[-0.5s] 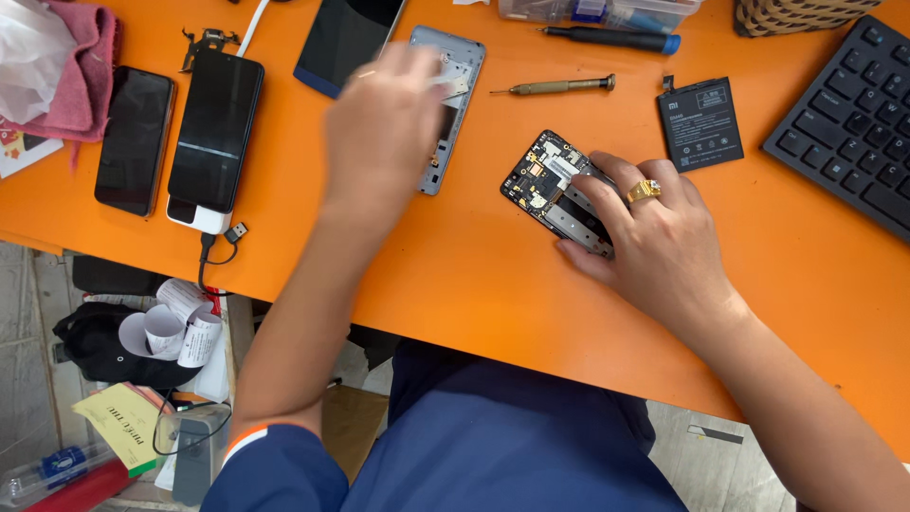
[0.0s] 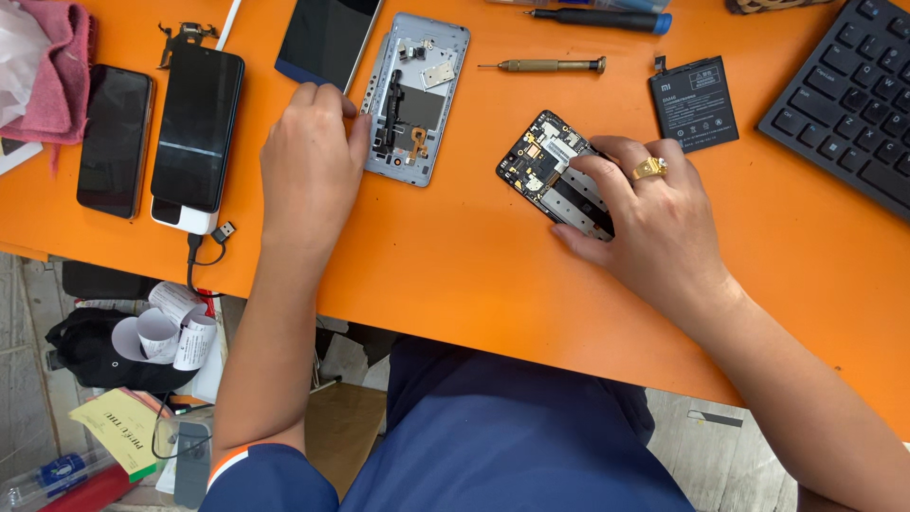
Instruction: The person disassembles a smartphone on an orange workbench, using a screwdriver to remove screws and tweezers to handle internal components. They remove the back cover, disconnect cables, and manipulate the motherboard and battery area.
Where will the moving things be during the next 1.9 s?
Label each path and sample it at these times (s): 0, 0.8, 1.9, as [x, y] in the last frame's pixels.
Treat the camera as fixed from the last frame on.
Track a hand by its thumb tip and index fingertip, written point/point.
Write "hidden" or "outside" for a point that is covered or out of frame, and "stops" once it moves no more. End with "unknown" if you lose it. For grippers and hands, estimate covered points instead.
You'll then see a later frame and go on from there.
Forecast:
silver phone back cover: [412, 100] [402, 109] [456, 157]
metal tweezers: hidden [360, 83] [408, 162]
left hand: [364, 115]/[350, 118] [335, 124]/[330, 125] [573, 176]/[574, 149]
right hand: [560, 222]/[584, 164] [542, 226]/[567, 164] [827, 321]/[800, 284]

